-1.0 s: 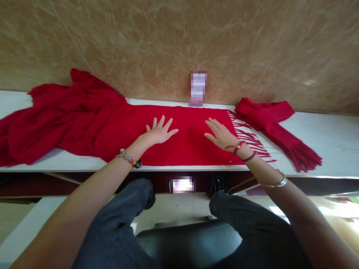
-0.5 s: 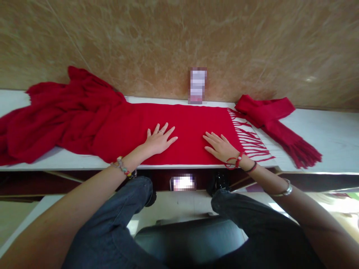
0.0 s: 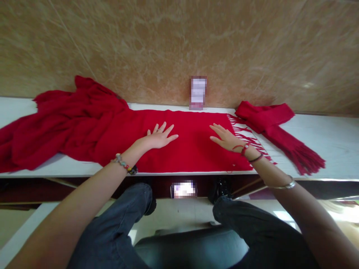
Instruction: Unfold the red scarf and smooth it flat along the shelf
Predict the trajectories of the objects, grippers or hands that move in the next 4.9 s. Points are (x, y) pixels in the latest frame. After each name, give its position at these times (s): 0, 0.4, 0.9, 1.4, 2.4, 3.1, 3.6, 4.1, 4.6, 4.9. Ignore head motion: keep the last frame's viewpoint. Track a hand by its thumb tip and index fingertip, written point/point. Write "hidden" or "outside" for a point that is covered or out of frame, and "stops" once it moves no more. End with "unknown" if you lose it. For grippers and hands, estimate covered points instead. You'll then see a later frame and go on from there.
long red fringed scarf: (140, 130) (151, 140) (151, 142) (151, 144) (151, 143) (142, 143) (144, 139) (144, 147) (135, 141) (134, 134)
left hand: (177, 134)/(172, 125) (168, 116)/(165, 111) (166, 117)/(162, 112) unknown
right hand: (207, 137)/(207, 127) (185, 116)/(187, 110) (214, 115)/(218, 112) (217, 117)/(218, 115) unknown

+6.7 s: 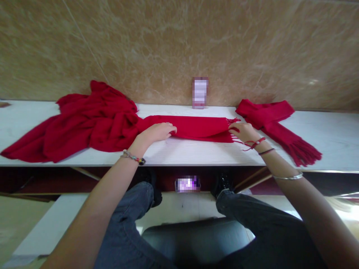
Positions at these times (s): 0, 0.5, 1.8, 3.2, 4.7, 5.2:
long red fringed scarf: (146, 125) (146, 128) (145, 128) (146, 127) (153, 131) (153, 132)
left hand: (171, 134)/(175, 134) (179, 138)/(179, 137) (176, 137)/(180, 139) (172, 139)/(176, 141) (217, 140)/(212, 130) (217, 140)/(209, 127)
right hand: (230, 130)/(227, 131) (232, 131)/(227, 132) (233, 135)/(229, 135) (237, 140)/(236, 143) (231, 135)/(230, 128) (223, 136)/(221, 130)

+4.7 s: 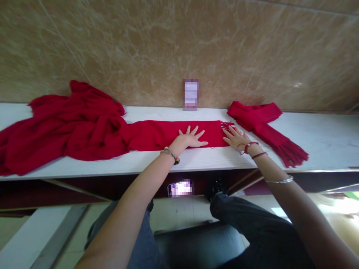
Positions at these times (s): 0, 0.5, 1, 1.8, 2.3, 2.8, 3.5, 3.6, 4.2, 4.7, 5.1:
right hand: (223, 138)/(222, 130) (215, 139)/(213, 132) (208, 135)/(206, 129) (204, 134)/(204, 127) (201, 127)/(200, 121) (214, 127)/(215, 124) (186, 135)/(184, 128) (196, 131)/(196, 126) (209, 127)/(207, 121) (205, 130)/(204, 125) (209, 129)/(208, 125)

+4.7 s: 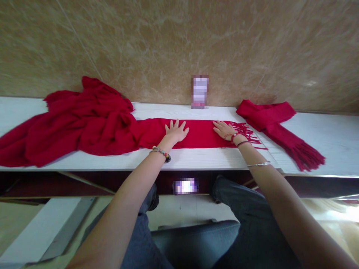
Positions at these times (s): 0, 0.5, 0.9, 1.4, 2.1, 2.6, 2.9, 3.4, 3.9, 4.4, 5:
long red fringed scarf: (147, 133) (146, 133) (143, 133) (142, 131) (145, 131) (145, 133) (144, 134) (140, 128) (144, 135) stops
right hand: (214, 129)/(212, 123) (218, 128)/(216, 123) (220, 130)/(215, 129) (202, 147)/(197, 146) (207, 146)/(203, 148) (210, 148)/(207, 151) (209, 148)/(204, 150) (206, 145)/(205, 145) (208, 150)/(206, 152) (209, 153)/(210, 155) (203, 153)/(199, 153)

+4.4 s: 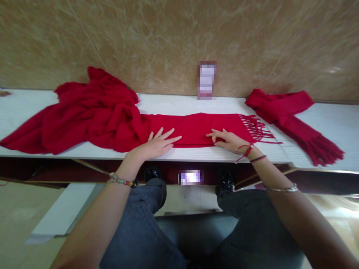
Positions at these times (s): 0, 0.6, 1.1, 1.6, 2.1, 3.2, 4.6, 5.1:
left hand: (172, 144)/(179, 138) (176, 140)/(182, 141) (179, 145)/(183, 148) (172, 143)/(189, 141) (171, 149)/(188, 144) (191, 131)/(187, 122) unknown
right hand: (215, 144)/(215, 146) (209, 145)/(204, 144) (209, 146)/(205, 150) (208, 144)/(203, 147) (213, 146)/(206, 149) (204, 132)/(205, 121) (221, 144)/(217, 148) (219, 143)/(216, 147)

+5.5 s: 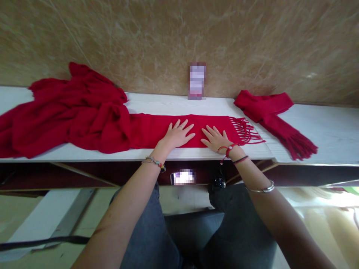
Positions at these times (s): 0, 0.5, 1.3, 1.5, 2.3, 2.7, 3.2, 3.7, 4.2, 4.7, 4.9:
left hand: (195, 134)/(193, 125) (190, 130)/(187, 121) unknown
right hand: (201, 140)/(201, 129) (203, 130)/(205, 120) (206, 124)/(207, 118) (222, 124)/(223, 119) (196, 137)/(196, 128) (234, 135)/(232, 128) (203, 130)/(203, 120) (226, 130)/(226, 124) (207, 122)/(206, 114) (187, 125)/(185, 119) (206, 123)/(206, 118)

